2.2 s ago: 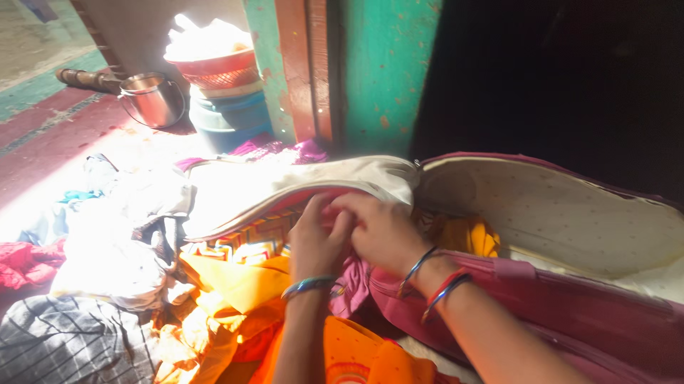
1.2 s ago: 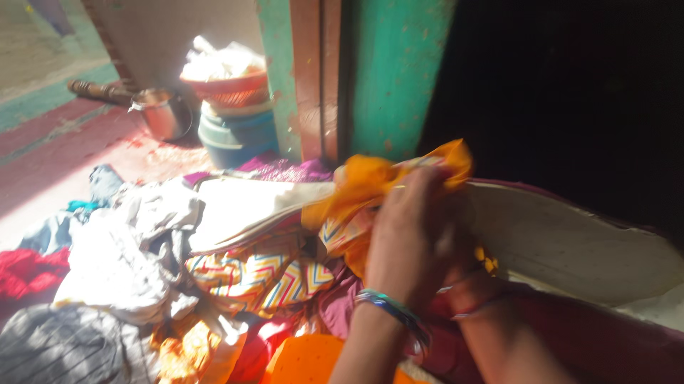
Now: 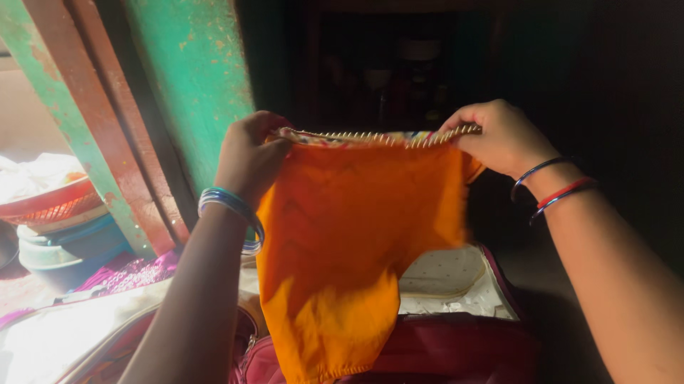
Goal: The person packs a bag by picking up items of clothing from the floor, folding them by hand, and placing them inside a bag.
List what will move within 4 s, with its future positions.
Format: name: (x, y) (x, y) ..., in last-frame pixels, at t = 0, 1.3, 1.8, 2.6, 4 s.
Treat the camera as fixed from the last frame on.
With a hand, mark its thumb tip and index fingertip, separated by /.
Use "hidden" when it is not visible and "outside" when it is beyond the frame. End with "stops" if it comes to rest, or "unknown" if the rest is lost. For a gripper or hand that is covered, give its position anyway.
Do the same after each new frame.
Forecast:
orange chevron blouse with beaded trim: (353, 235) (402, 216) (388, 276) (398, 267) (415, 253)
left hand: (288, 133)/(290, 122) (262, 163)/(243, 158) (282, 215)/(268, 215) (424, 201)/(395, 181) (370, 184)/(362, 177)
right hand: (452, 140)/(444, 135) (572, 118)/(572, 112) (505, 137)/(500, 136) (414, 177)/(397, 185) (423, 214)/(409, 203)

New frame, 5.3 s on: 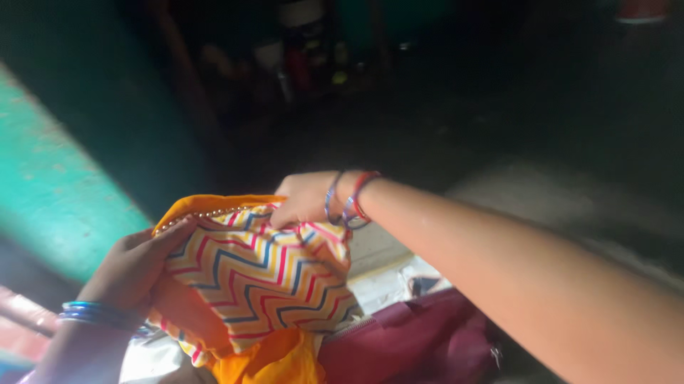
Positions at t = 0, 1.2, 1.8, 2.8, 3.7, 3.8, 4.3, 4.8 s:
orange chevron blouse with beaded trim: (256, 288) (239, 267) (250, 235) (330, 290) stops
maroon bag with cream-lined flap: (390, 325) (390, 325) (390, 325) (390, 325) (342, 315) (338, 315) (346, 307) (359, 317)
left hand: (186, 227)/(202, 241) (203, 278)/(178, 252) (260, 226)/(259, 214) (289, 310)/(285, 295) outside outside outside outside
right hand: (281, 231)/(292, 234) (277, 229)/(270, 226) (273, 255)/(252, 205) (364, 312)/(328, 284) outside outside outside/(79, 374) (143, 290)/(138, 291)

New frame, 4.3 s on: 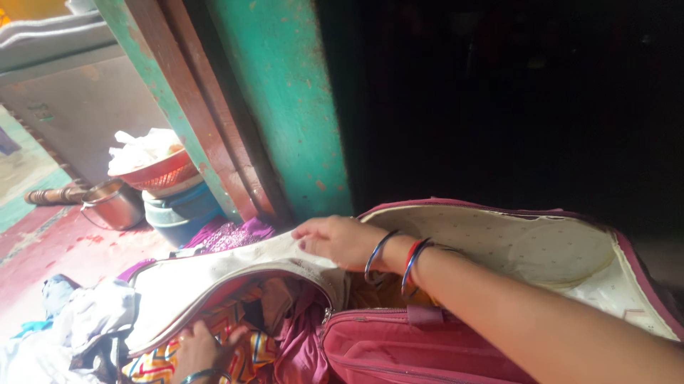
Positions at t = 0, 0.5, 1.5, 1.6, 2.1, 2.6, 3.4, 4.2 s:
long orange garment with chevron panels: (203, 347) (241, 304) (493, 275) (510, 274) (522, 261) (539, 236) (585, 199) (593, 135)
maroon bag with cream-lined flap: (481, 304) (477, 321) stops
left hand: (238, 325)/(199, 316) (210, 251)/(211, 247) (477, 160)/(472, 176) (502, 168)/(490, 189) (496, 176)/(487, 175) (469, 161)/(478, 156) (498, 96)/(478, 110) (505, 38)/(511, 76)
right hand: (300, 247)/(292, 238) (373, 197)/(355, 198) (467, 190)/(450, 197) (475, 199)/(457, 208) (464, 205)/(458, 198) (475, 197)/(465, 193) (481, 160)/(462, 148) (618, 63)/(517, 89)

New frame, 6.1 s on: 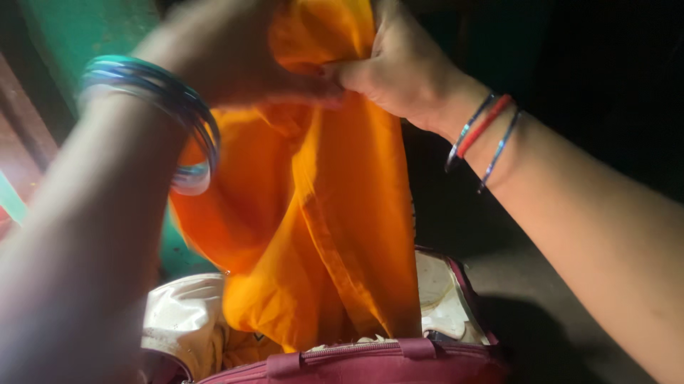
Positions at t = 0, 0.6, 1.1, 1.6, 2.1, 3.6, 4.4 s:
long orange garment with chevron panels: (315, 192) (283, 166) (363, 201) (360, 254) (295, 237) (356, 277) (426, 290)
left hand: (334, 93)/(307, 4) (296, 14)/outside (321, 264)/(354, 229) (371, 209)/(348, 165) (307, 175)/(286, 157) (359, 266)/(352, 243) (423, 286)/(417, 277)
right hand: (328, 70)/(317, 31) (317, 246)/(311, 207) (381, 153)/(353, 159) (398, 150)/(366, 158) (360, 279)/(344, 264) (389, 327)/(382, 329) (458, 308)/(450, 309)

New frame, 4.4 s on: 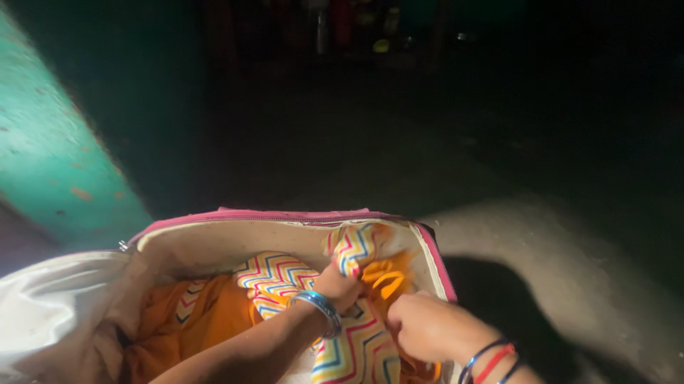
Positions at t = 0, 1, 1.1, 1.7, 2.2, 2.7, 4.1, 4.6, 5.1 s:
long orange garment with chevron panels: (363, 309) (369, 297) (375, 299) (361, 325) (362, 308) stops
maroon bag with cream-lined flap: (283, 315) (283, 315) (283, 315) (283, 315) (295, 331) (259, 323) (258, 321) (221, 355) outside
left hand: (368, 285)/(363, 270) (255, 370)/(252, 342) (233, 370)/(232, 339) (147, 353)/(151, 317) outside outside outside outside outside
right hand: (402, 337)/(394, 332) (378, 358)/(361, 281) (374, 345)/(362, 279) (297, 325)/(292, 303) outside outside outside outside outside

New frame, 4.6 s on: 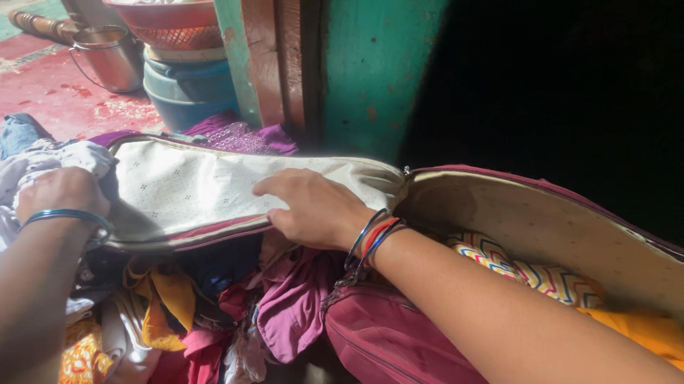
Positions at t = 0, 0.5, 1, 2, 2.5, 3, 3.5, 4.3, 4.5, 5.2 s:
white dotted shirt: (48, 181) (22, 205) (652, 260) hidden outside outside hidden hidden hidden hidden
maroon bag with cream-lined flap: (492, 299) outside stops
left hand: (93, 198)/(82, 186) (412, 53)/(409, 47) (555, 226)/(536, 184) unknown
right hand: (272, 212)/(256, 191) (336, 163)/(301, 154) outside outside outside outside outside outside outside outside

